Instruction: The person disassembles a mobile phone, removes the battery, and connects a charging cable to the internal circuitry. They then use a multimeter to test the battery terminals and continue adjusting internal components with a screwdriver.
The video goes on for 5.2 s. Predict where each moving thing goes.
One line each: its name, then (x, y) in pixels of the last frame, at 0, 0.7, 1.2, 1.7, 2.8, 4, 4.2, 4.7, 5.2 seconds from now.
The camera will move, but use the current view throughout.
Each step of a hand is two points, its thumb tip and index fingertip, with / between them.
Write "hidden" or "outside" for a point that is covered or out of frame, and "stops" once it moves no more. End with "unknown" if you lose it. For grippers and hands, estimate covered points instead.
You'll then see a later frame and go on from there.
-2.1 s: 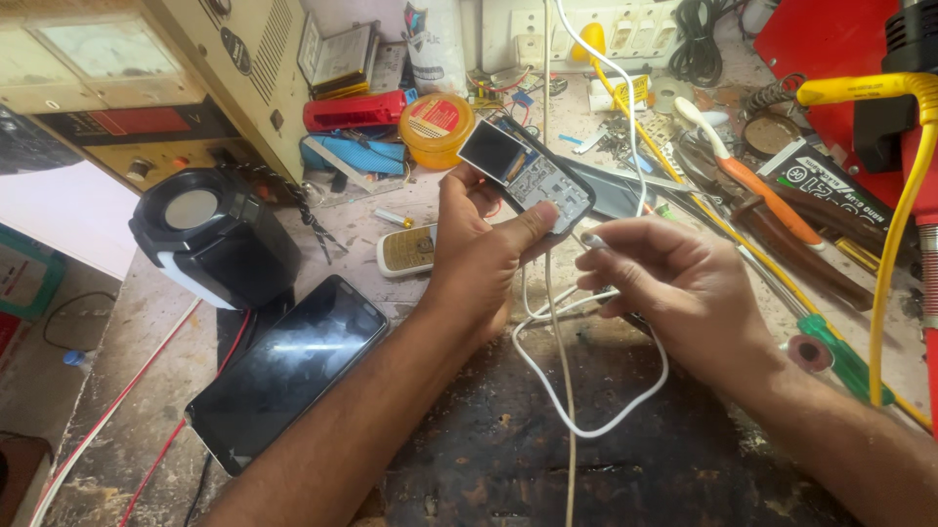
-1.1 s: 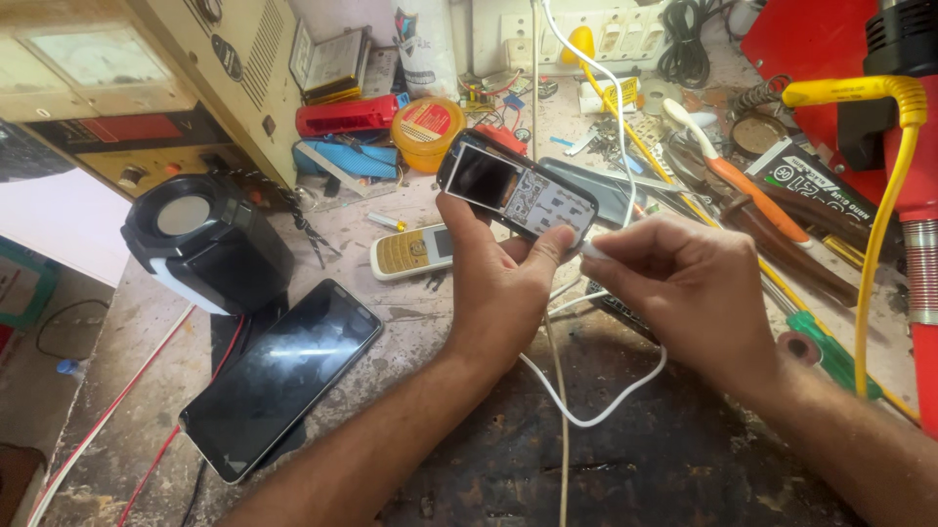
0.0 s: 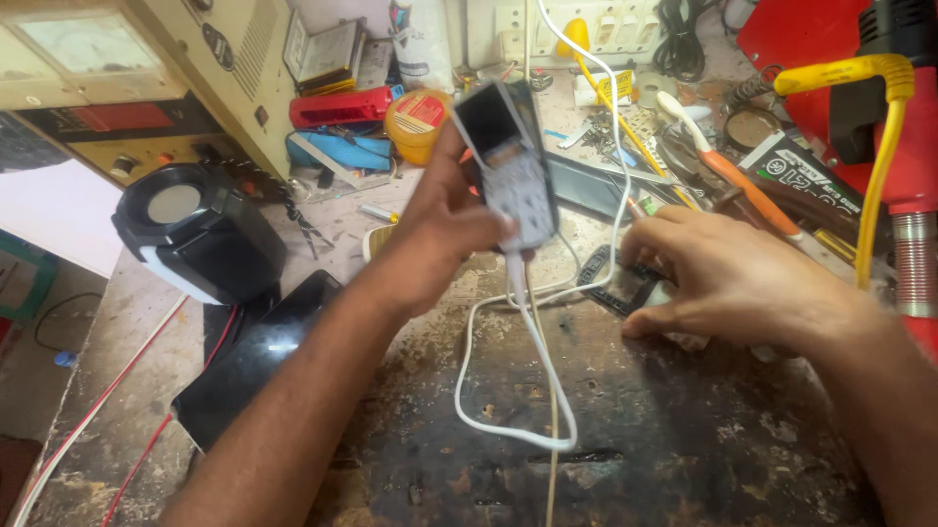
opened black keypad phone: (507, 164) (600, 289) (579, 263) (585, 257) (549, 180) (595, 243) (601, 254) (624, 277) (624, 274)
white charging cable: (513, 435) (504, 509) (505, 499) (508, 497) (501, 420) (529, 470) (523, 470) (493, 482) (512, 492)
phone front cover with keypad: (633, 290) (709, 260) stops
white keypad dome sheet: (519, 202) (593, 313) (580, 320) (587, 320) hidden (594, 270) (598, 283) (616, 323) (621, 310)
left hand: (511, 225)/(483, 98) (586, 334)/(605, 252) (572, 316)/(594, 249) (570, 303)/(563, 223) (540, 245)/(514, 162) (571, 220)/(574, 220) (584, 231)/(583, 229) (618, 278)/(608, 266) (608, 255)/(607, 249)
right hand: (628, 332)/(635, 285) (661, 234)/(626, 206) (631, 257)/(606, 227) (638, 245)/(625, 219) (587, 325)/(578, 316) (633, 207)/(618, 198) (646, 179)/(619, 183) (647, 206)/(611, 209) (641, 201)/(604, 203)

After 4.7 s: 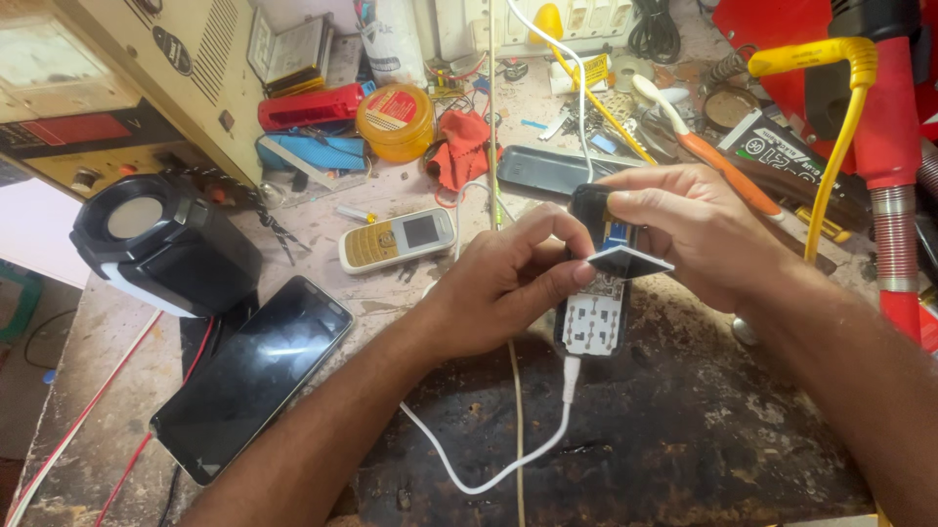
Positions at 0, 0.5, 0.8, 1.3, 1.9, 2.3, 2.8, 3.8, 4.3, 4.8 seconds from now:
opened black keypad phone: (598, 271) (598, 267) (596, 258) (585, 252) (585, 252) (551, 235) (538, 234) (546, 241) (541, 238) (542, 231)
white charging cable: (472, 490) (493, 498) (503, 494) (501, 487) (501, 486) (502, 468) (514, 458) (519, 460) (527, 459) (527, 456)
white keypad dome sheet: (592, 318) (595, 304) (595, 294) (583, 291) (584, 289) (551, 264) (542, 259) (549, 256) (559, 243) (590, 207)
left hand: (589, 273)/(580, 260) (579, 249)/(579, 243) (577, 245)/(574, 237) (571, 240)/(566, 228) (583, 273)/(562, 209) (553, 251)/(536, 197) (533, 244)/(521, 197) (536, 250)/(533, 198) (533, 261)/(518, 189) (531, 254)/(499, 178)
right hand: (619, 196)/(583, 201) (612, 191)/(576, 195) (607, 195)/(573, 193) (623, 191)/(587, 179) (610, 184)/(581, 177) (560, 290)/(560, 277) (555, 304)/(548, 289) (573, 249)/(573, 233) (591, 243)/(592, 225) (626, 193)/(620, 198)

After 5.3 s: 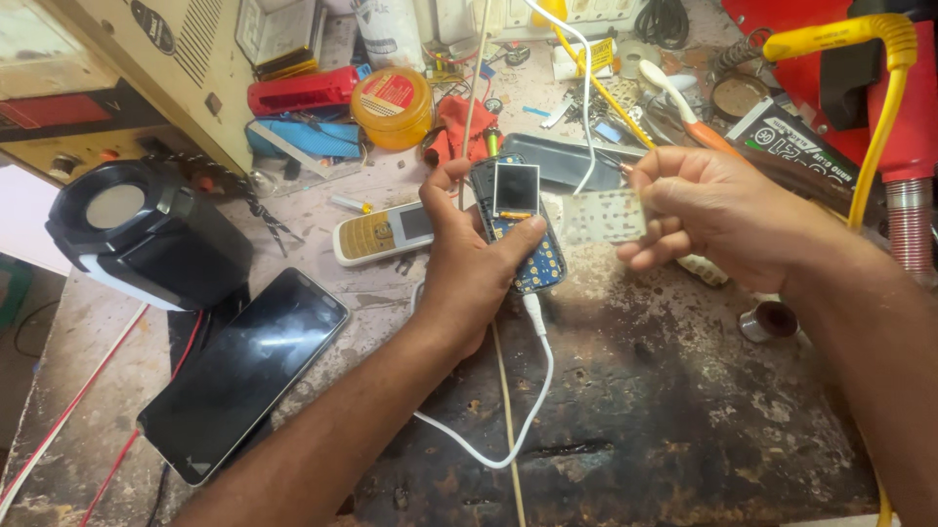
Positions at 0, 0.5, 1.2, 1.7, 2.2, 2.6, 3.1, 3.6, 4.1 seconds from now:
opened black keypad phone: (519, 224) (517, 218) (586, 251) (590, 259) (567, 259) (558, 264) (549, 259) stops
white charging cable: (498, 465) (496, 457) (534, 445) (547, 447) (541, 440) (537, 445) (529, 450) (527, 453) (523, 460)
white keypad dome sheet: (604, 217) (605, 226) (617, 243) (628, 260) stops
left hand: (535, 219)/(473, 168) (534, 229)/(478, 166) (583, 273)/(548, 166) (595, 293)/(560, 168) (584, 258)/(550, 186) (585, 271)/(539, 191) (571, 262)/(529, 194) (571, 262)/(530, 192) (568, 269)/(524, 188)
right hand: (640, 200)/(631, 202) (638, 206)/(634, 213) (627, 211)/(625, 188) (628, 213)/(620, 181) (771, 84)/(765, 81) (701, 183)/(703, 163) (712, 191)/(721, 184) (685, 197)/(696, 182) (686, 204)/(687, 181)

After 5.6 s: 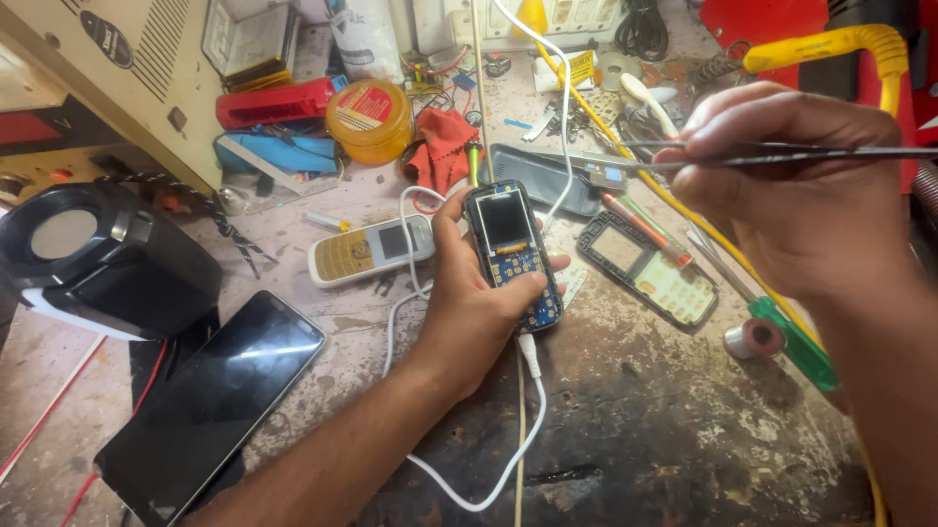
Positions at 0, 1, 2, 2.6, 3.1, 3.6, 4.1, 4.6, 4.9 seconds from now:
opened black keypad phone: (513, 258) (532, 253) stops
white charging cable: (478, 506) (546, 404) (541, 415) (538, 423) stops
metal tweezers: (777, 157) (700, 316) (658, 330) stops
left hand: (537, 276)/(478, 191) (553, 289)/(497, 172) (569, 292)/(494, 175) (574, 287)/(499, 171) (578, 293)/(504, 174) stops
right hand: (669, 190)/(684, 158) (606, 309)/(617, 284) (584, 307)/(599, 286) (588, 306)/(602, 289) stops

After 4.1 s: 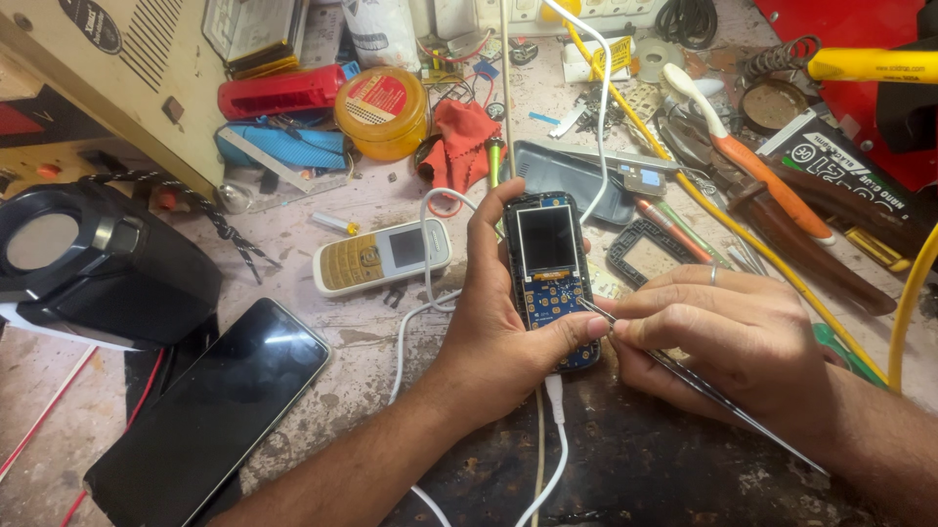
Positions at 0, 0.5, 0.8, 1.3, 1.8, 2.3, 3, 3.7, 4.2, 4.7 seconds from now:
opened black keypad phone: (553, 281) (552, 282) (552, 281) (553, 282) (553, 283) (554, 283) (553, 283) (557, 283) (557, 289) (519, 307)
white charging cable: (553, 483) (553, 483) (552, 484) (553, 484) (553, 484) (554, 484) (554, 484) (555, 482) (555, 488) (529, 483)
metal tweezers: (703, 386) (703, 387) (704, 387) (704, 387) (705, 387) (706, 387) (710, 390) (707, 389) (757, 396) (815, 268)
left hand: (608, 329)/(529, 188) (608, 331)/(528, 190) (608, 328)/(529, 190) (607, 329)/(528, 188) (607, 328)/(531, 189) (609, 330)/(530, 188) (591, 316)/(520, 183) (577, 303)/(538, 202) (591, 301)/(531, 190) (533, 283)/(549, 222)
right hand: (613, 348)/(632, 333) (614, 352)/(634, 334) (614, 349)/(634, 334) (613, 350)/(633, 334) (616, 350)/(633, 335) (614, 347)/(634, 335) (617, 348)/(636, 337) (618, 349)/(640, 335) (639, 342)/(663, 334) (707, 261)/(687, 245)

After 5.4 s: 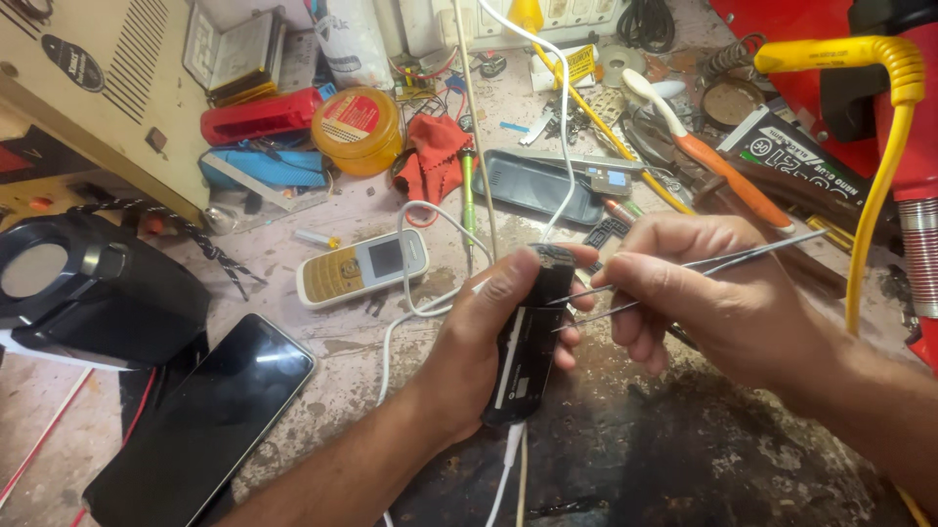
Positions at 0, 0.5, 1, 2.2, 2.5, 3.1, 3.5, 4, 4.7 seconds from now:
opened black keypad phone: (528, 337) (530, 332) (558, 343) (527, 378) stops
white charging cable: (501, 490) (468, 501) (270, 459) outside stops
metal tweezers: (689, 272) (711, 251) (687, 269) (656, 304) (654, 296) (662, 301) (662, 300) (667, 310) hidden
white phone battery: (516, 359) (548, 387) (571, 437) stops
left hand: (521, 249)/(589, 254) (565, 282)/(576, 291) (577, 381)/(546, 288) outside (316, 172)/(348, 124) (426, 109)/(442, 75) (433, 106)/(457, 54) (390, 133)/(420, 73) (447, 118)/(460, 73)
right hand: (636, 269)/(625, 300) (637, 283)/(661, 312) (649, 233)/(699, 240) (629, 232)/(642, 191) (640, 222)/(651, 186) (637, 226)/(651, 193) (632, 231)/(640, 216) (633, 235)/(643, 220) (613, 300)/(606, 258)

